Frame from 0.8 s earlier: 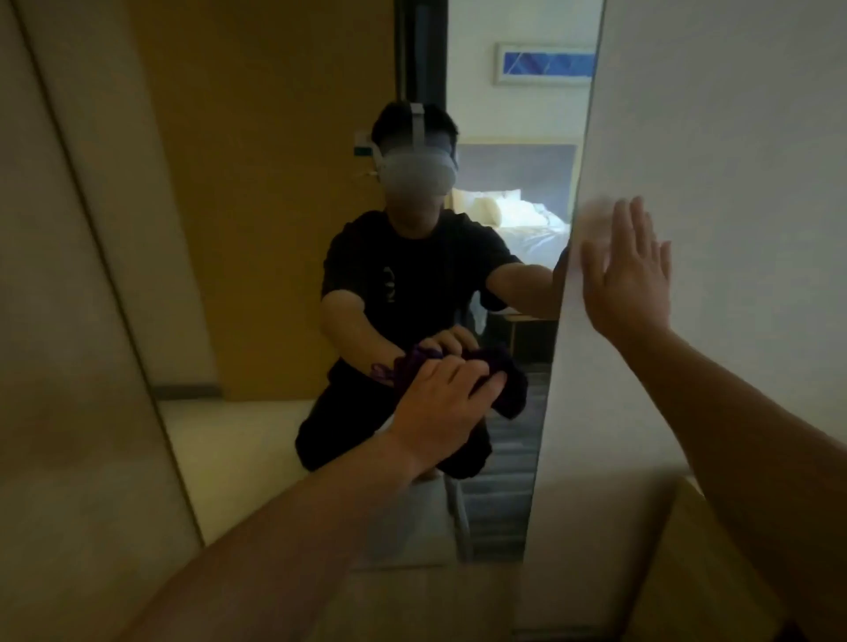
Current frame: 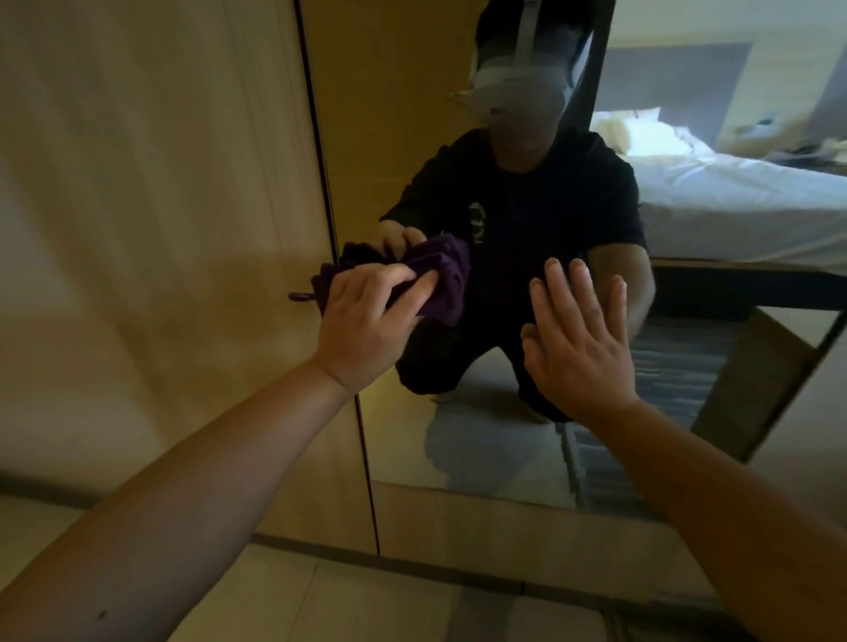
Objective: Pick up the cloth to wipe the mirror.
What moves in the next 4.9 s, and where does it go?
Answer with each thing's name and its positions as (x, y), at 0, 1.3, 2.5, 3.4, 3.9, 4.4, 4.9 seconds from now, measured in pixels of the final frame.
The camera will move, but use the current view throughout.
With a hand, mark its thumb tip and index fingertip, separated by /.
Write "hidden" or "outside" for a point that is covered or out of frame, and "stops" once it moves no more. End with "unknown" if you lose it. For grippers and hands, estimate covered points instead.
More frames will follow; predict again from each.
purple cloth: (390, 285) (455, 262) (480, 452) (570, 438) (537, 505) (698, 196) (627, 403)
left hand: (424, 294)/(427, 268) (485, 271)/(500, 248) (496, 460)/(522, 449) (585, 445)/(613, 437) (550, 521)/(578, 511) (699, 206)/(729, 177) (646, 413)/(677, 402)
right hand: (534, 328)/(541, 277) (549, 326)/(550, 277) (621, 344)/(623, 291) (728, 311)/(745, 267) (722, 314)/(741, 264) (801, 303)/(815, 252) (803, 298)/(819, 252)

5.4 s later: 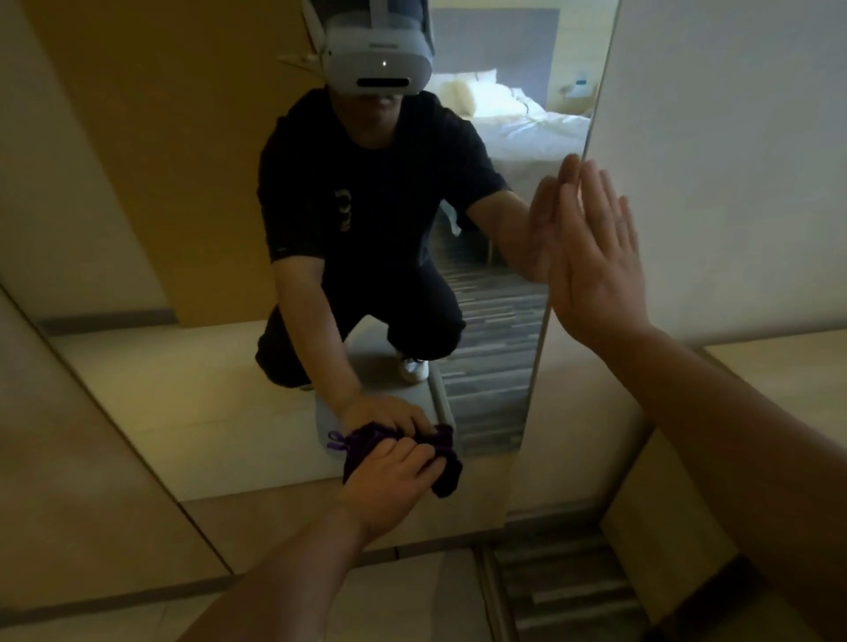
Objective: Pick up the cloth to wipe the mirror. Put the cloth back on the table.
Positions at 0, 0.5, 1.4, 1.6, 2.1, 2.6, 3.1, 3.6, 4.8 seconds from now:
purple cloth: (402, 459) (552, 75) (477, 456) (457, 466) (449, 399) outside hidden hidden hidden
left hand: (414, 474)/(442, 453) (552, 89)/(580, 49) (491, 463)/(511, 454) (475, 485)/(490, 473) (476, 420)/(489, 387) outside unknown
right hand: (564, 237)/(573, 182) (603, 229)/(637, 174) (606, 233)/(635, 188) (605, 236)/(634, 188) (606, 243)/(632, 189) outside unknown

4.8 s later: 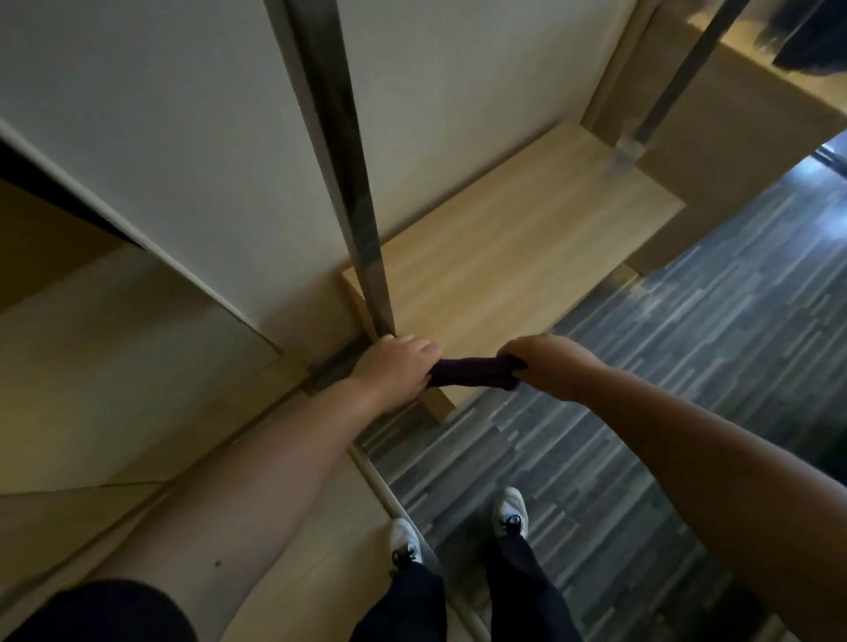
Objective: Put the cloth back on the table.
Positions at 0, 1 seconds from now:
purple cloth: (466, 373) (458, 349)
left hand: (435, 366)/(439, 361) (443, 388)/(434, 355)
right hand: (513, 366)/(499, 363) (478, 385)/(481, 348)

